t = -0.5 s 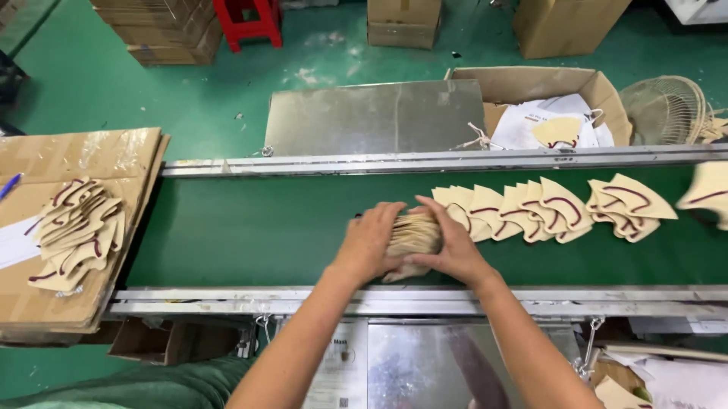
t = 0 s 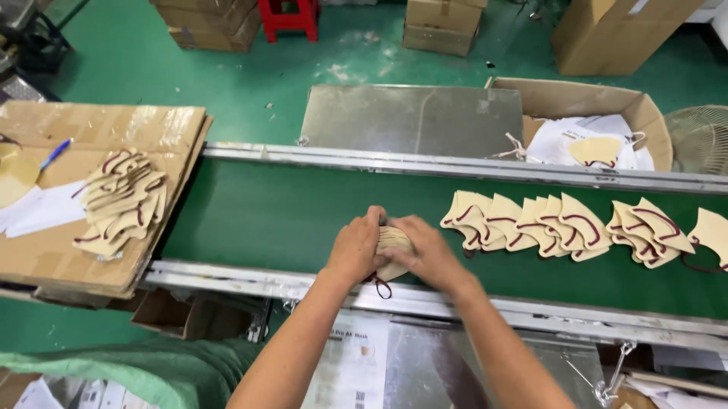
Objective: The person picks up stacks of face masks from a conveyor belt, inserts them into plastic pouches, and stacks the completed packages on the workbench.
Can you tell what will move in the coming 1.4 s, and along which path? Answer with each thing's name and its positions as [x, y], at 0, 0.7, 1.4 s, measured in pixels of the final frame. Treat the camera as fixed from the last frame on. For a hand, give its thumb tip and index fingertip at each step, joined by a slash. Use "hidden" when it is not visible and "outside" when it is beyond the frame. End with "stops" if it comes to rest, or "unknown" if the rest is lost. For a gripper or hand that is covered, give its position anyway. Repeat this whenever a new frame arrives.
stack of beige face masks with maroon ear loops: [392, 251] [434, 407] outside
left hand: [387, 253]/[384, 211] [400, 397]/[388, 321] outside/[431, 394]
right hand: [385, 255]/[390, 221] [416, 366]/[428, 344] outside

